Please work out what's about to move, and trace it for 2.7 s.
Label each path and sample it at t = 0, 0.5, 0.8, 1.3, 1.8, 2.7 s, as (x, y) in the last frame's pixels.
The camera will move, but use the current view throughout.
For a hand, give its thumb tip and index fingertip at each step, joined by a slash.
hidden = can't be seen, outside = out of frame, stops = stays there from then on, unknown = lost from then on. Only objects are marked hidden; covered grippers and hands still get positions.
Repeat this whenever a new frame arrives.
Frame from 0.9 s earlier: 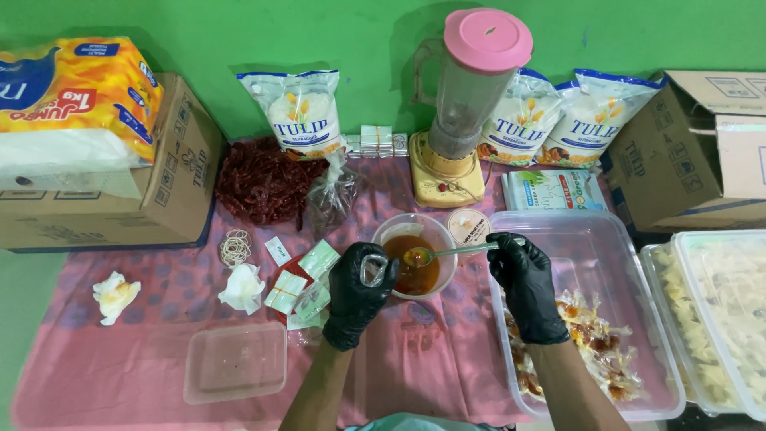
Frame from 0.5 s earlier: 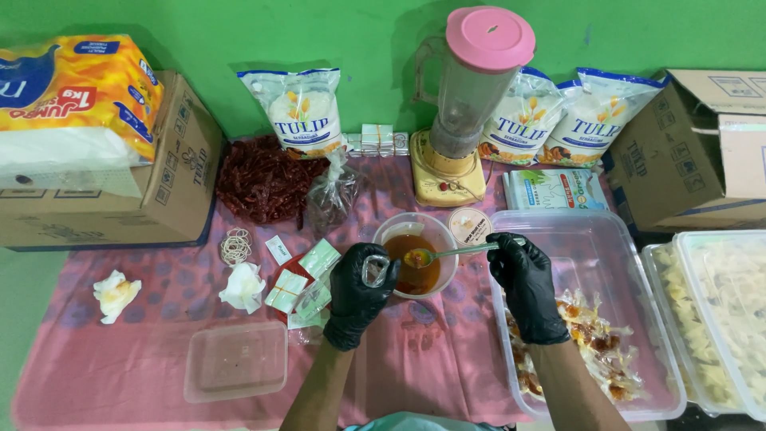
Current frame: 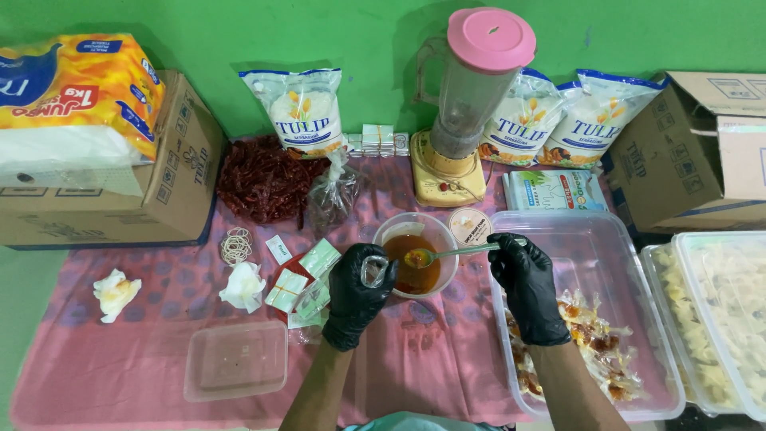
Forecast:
metal spoon: (461, 250) (465, 248) (449, 255) (444, 264) (432, 292) (461, 268)
small clear plastic pouch: (373, 271) (383, 270) (393, 270) (400, 275) (400, 276) (384, 273)
left hand: (401, 260)/(386, 255) (405, 260)/(393, 251) (414, 263)/(400, 249) (418, 267)/(410, 260) (421, 273)/(408, 262) (406, 269)/(396, 257)
right hand: (503, 241)/(496, 236) (511, 234)/(504, 232) (492, 238)/(482, 241) (465, 250)/(459, 251) (452, 308)/(441, 297) (507, 272)/(493, 264)

